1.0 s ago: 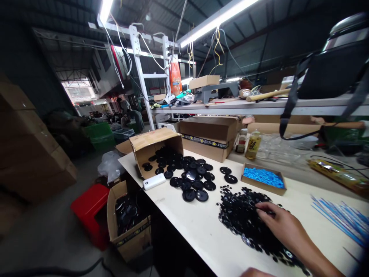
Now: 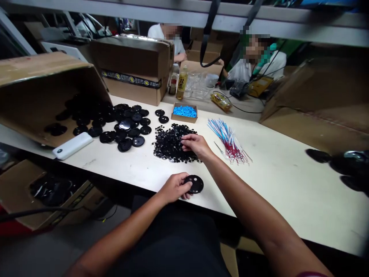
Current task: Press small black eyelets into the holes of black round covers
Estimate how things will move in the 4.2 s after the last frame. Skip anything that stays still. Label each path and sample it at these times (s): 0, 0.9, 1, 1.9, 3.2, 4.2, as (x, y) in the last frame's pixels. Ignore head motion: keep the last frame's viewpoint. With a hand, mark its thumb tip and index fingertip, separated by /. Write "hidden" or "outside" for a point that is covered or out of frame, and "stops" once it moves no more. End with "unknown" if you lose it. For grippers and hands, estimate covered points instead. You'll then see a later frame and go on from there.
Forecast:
black round cover: (194, 184) (192, 181) (191, 180) (184, 173) (176, 171) (176, 171)
left hand: (196, 183)/(191, 186) (194, 180)/(191, 185) (194, 179)/(191, 184) (187, 174)/(183, 177) (173, 140)/(173, 145) (175, 140)/(173, 141)

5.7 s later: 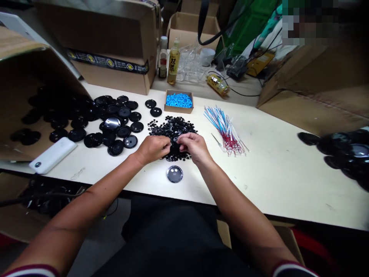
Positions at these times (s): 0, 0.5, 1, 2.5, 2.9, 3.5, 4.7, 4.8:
black round cover: (175, 174) (175, 174) (175, 174) (175, 174) (178, 179) (171, 168) (185, 179) (185, 180)
small black eyelet: hidden hidden (175, 156) hidden (190, 191) (197, 181) (193, 189) (192, 189)
left hand: (167, 146)/(168, 149) (166, 138)/(166, 136) (176, 154)/(174, 155) (184, 199)/(176, 187) (184, 189)/(176, 190) (173, 176)/(168, 176) (195, 190)/(189, 182) (195, 192)/(189, 183)
right hand: (179, 140)/(179, 139) (180, 146)/(180, 144) (176, 154)/(178, 152) unknown

